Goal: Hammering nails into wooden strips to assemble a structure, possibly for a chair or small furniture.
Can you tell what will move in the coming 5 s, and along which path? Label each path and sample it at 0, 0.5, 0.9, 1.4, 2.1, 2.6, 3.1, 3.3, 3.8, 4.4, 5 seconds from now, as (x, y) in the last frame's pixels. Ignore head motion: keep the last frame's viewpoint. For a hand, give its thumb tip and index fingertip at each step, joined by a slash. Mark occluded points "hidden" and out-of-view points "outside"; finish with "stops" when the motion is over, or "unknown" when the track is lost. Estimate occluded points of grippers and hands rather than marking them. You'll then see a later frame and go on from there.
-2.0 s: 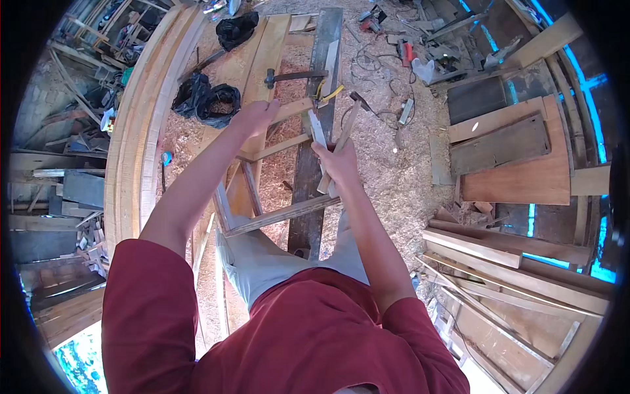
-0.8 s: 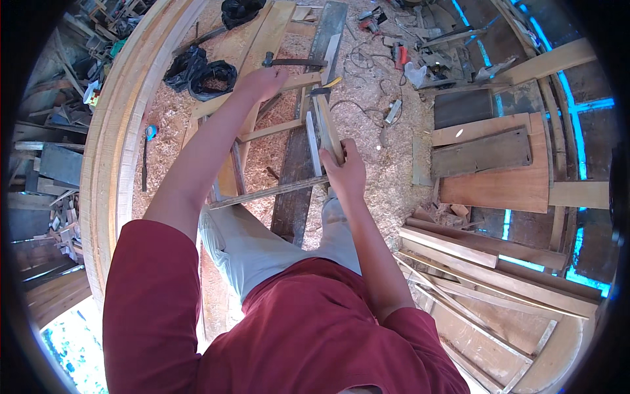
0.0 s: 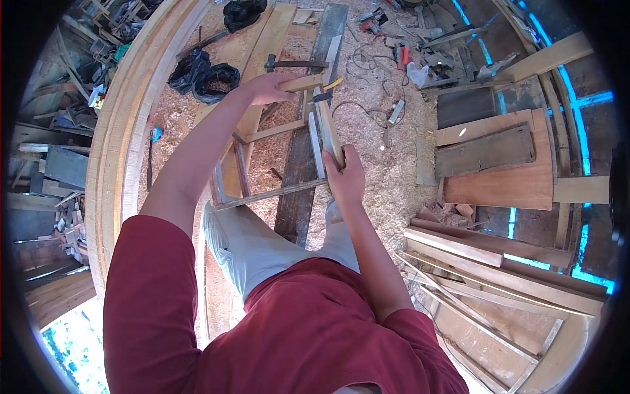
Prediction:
hammer with light wooden handle: (329, 125) (328, 129) (326, 124) (330, 125) (337, 119) (350, 99) (333, 109) (334, 110) (334, 108) (338, 108) (340, 110)
left hand: (298, 100)/(300, 78) (296, 102)/(303, 77) (295, 104)/(302, 80) (293, 105)/(297, 81) (292, 107)/(297, 85) (293, 106)/(300, 83) (301, 91)/(296, 82) (300, 90)/(300, 90) (297, 88)/(305, 94) (298, 87)/(295, 94) (302, 85)/(305, 93)
right hand: (326, 155)/(339, 157) (326, 158)/(338, 161) (326, 156)/(341, 158) (325, 157)/(341, 157) (336, 149)/(348, 151) (345, 124)/(350, 137) (313, 132)/(329, 134) (315, 133)/(328, 137) (315, 132)/(328, 134) stops

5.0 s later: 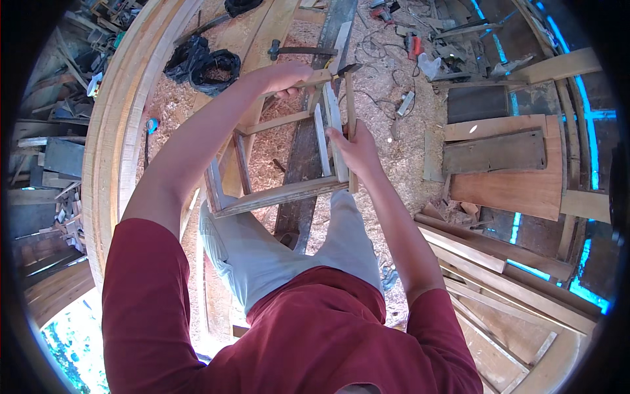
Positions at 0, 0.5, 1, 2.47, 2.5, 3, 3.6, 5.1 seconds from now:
hammer with light wooden handle: (351, 106) (354, 93) (353, 94) (348, 93) (350, 91) (367, 103) (364, 110) (347, 110)
wooden stool frame: (275, 139) (274, 142) (277, 141) (274, 139) (275, 139) (275, 139) (287, 139) (289, 138)
left hand: (310, 77)/(313, 86) (315, 79)/(316, 88) (315, 73)/(315, 82) (315, 67)/(313, 86) (315, 67)/(313, 87) (316, 68)/(314, 87) (306, 69)/(308, 86) (297, 69)/(295, 85)
right hand: (329, 130)/(343, 135) (357, 128)/(364, 132) (363, 125)/(366, 129) (356, 129)/(357, 125) (357, 128)/(358, 123) (363, 129)/(361, 134) (359, 135)/(353, 141) (350, 122)/(344, 139)

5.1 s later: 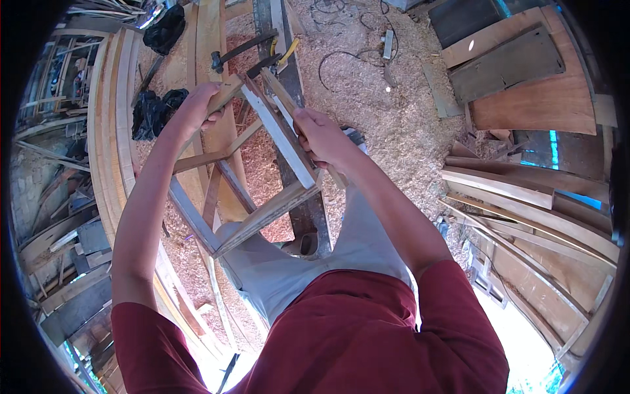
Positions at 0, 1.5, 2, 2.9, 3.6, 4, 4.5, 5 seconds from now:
hammer with light wooden handle: (286, 99) (270, 90) (262, 98) (233, 88) (236, 68) (240, 71) (256, 78) (226, 49)
left hand: (217, 86)/(226, 101) (225, 87)/(238, 94) (231, 86)/(238, 92) (232, 86)/(243, 88) (225, 90)/(239, 89) stops
right hand: (297, 110)/(299, 133) (298, 123)/(306, 122) (290, 121)/(302, 119) (267, 130)/(278, 119) (267, 118)/(278, 109) (271, 117)/(283, 112) (285, 105)/(301, 105) (262, 107)/(274, 101)

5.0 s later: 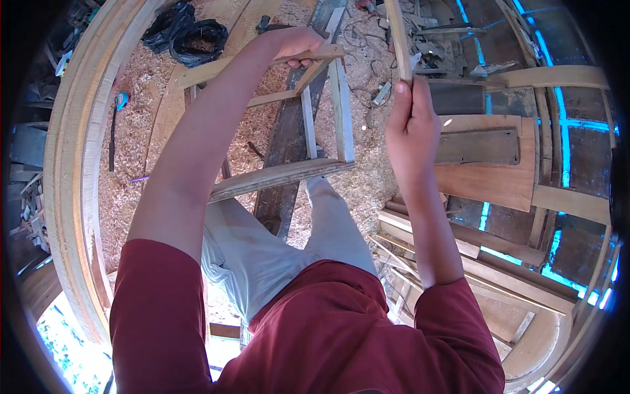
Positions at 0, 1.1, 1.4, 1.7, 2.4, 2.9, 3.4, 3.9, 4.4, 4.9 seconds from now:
hammer with light wooden handle: (400, 39) (393, 42) (395, 40) (387, 42) (380, 50) (370, 62) (369, 61) (385, 51) (359, 74) (393, 45)
right hand: (393, 88)/(393, 90) (383, 90)/(387, 90) (386, 86)/(391, 90) (385, 91)/(390, 96) (382, 93)/(388, 97) (379, 97)/(384, 101) (375, 96)/(383, 99) (383, 93)/(388, 98) (368, 107)/(374, 109) (386, 87)/(390, 93)

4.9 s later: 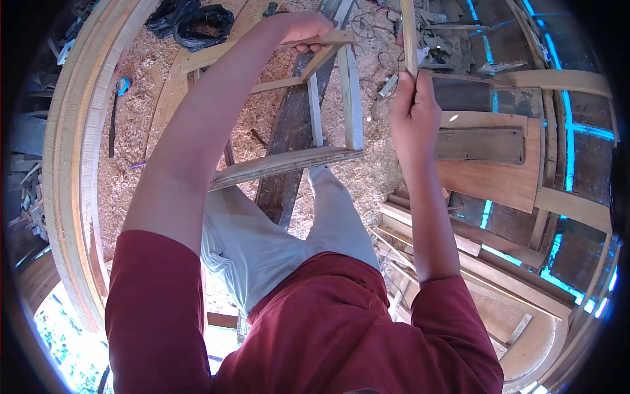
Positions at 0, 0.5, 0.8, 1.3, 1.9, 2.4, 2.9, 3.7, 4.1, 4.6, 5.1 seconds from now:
hammer with light wooden handle: (409, 34) (371, 65) (392, 55) (370, 87) (376, 85) (353, 74) (357, 66) (387, 41) (383, 24) (374, 15) (357, 6)
wooden stool frame: (275, 103) (279, 103) (279, 102) (282, 99) (287, 96) (280, 101) stops
left hand: (322, 37)/(322, 43) (329, 37)/(328, 44) (332, 37)/(328, 44) (341, 50)/(342, 30) (336, 39)/(329, 35) (280, 0)/(274, 29) (285, 5)/(274, 29) (278, 17)/(252, 34) (272, 19)/(250, 38) (268, 20)/(247, 39) (260, 20)/(248, 34)
right hand: (401, 76)/(404, 83) (376, 94)/(383, 99) (391, 92)/(391, 100) (373, 112)/(369, 120) (379, 112)/(376, 116) (365, 103)/(372, 103) (366, 98)/(372, 99) (414, 52)/(408, 43) (418, 30)/(402, 17) (415, 14)/(394, 3) (391, 19)/(393, 18)

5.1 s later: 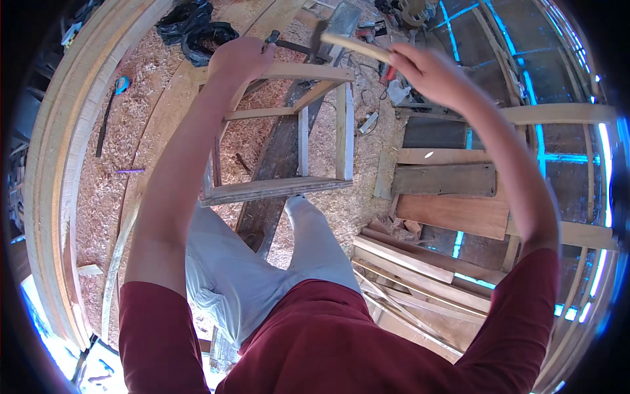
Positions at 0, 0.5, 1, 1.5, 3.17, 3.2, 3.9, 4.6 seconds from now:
hammer with light wooden handle: (362, 48) (336, 104) (333, 101) (317, 110) (351, 101) (347, 101) (325, 108) (343, 106)
left hand: (270, 46)/(255, 58) (265, 32)/(258, 38) (268, 38)/(257, 48) (266, 37)/(254, 48) (265, 38)/(254, 48) (266, 38)/(255, 48) (266, 37)/(251, 48) (266, 40)/(249, 52)
right hand: (390, 63)/(391, 62) (353, 131)/(358, 128) (346, 130)/(351, 132) (335, 136)/(343, 136) (347, 132)/(352, 136) (352, 130)/(357, 133) (340, 134)/(347, 138) (354, 131)/(352, 138)

